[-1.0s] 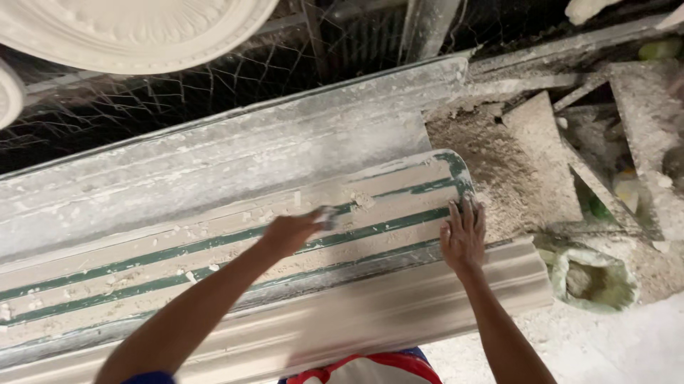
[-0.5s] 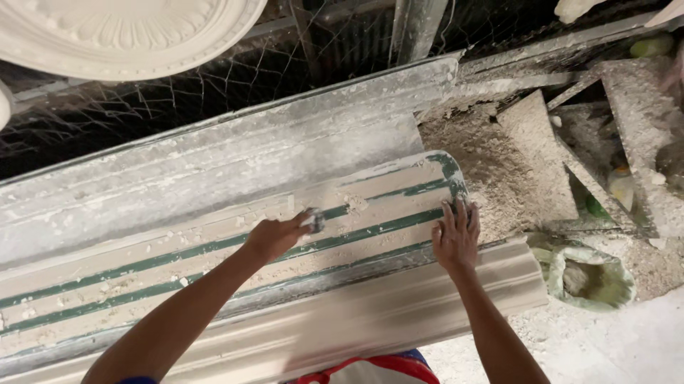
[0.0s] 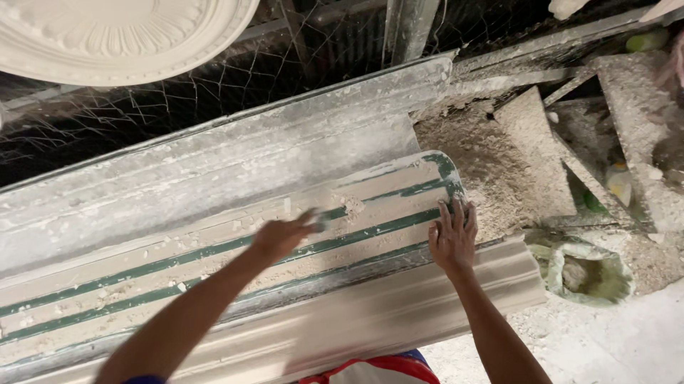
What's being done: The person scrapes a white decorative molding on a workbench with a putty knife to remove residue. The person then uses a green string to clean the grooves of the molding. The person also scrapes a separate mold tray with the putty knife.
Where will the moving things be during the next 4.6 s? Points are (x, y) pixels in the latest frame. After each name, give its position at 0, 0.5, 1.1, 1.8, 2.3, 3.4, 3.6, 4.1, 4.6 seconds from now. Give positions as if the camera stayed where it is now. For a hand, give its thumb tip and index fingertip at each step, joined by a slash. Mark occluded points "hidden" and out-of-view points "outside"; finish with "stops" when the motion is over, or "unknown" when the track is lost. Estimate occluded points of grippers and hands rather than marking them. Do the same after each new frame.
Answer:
putty knife with purple and yellow handle: (311, 222) (355, 213) (367, 205) (349, 208) (376, 203) (385, 202) (366, 209) (415, 192) (442, 179)
left hand: (304, 235)/(322, 223) (352, 223)/(363, 215) (366, 218)/(368, 201) (346, 216)/(363, 209) (354, 211)/(388, 202) (370, 217)/(381, 212) (349, 222)/(361, 219) (404, 207)/(411, 196) (432, 194)/(434, 189)
right hand: (433, 224)/(441, 201) (434, 224)/(440, 202) (438, 224)/(442, 202) (439, 223)/(444, 200) (440, 223)/(442, 198) (435, 225)/(455, 202) (437, 223)/(456, 200) (434, 226)/(450, 200) (434, 225)/(450, 205)

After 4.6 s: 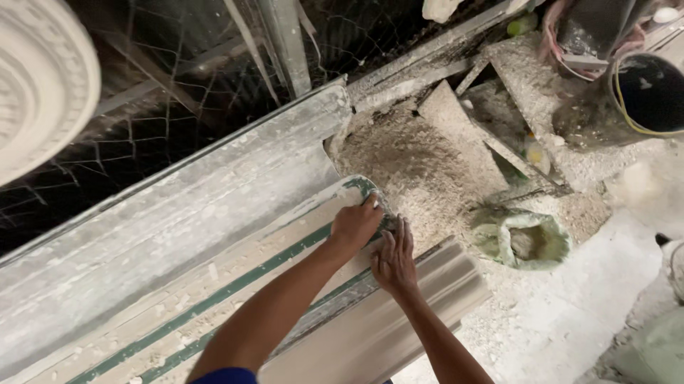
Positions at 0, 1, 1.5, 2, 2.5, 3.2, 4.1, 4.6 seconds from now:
putty knife with purple and yellow handle: (374, 204) (389, 240) (367, 188) (263, 340) outside outside outside outside
left hand: (368, 220)/(369, 214) (392, 262)/(395, 243) (380, 194)/(363, 185) (270, 337)/(265, 321) outside outside outside outside
right hand: (376, 250)/(387, 227) (428, 255)/(432, 236) (423, 244)/(429, 230) (417, 211)/(425, 193) outside/(217, 375) outside outside outside

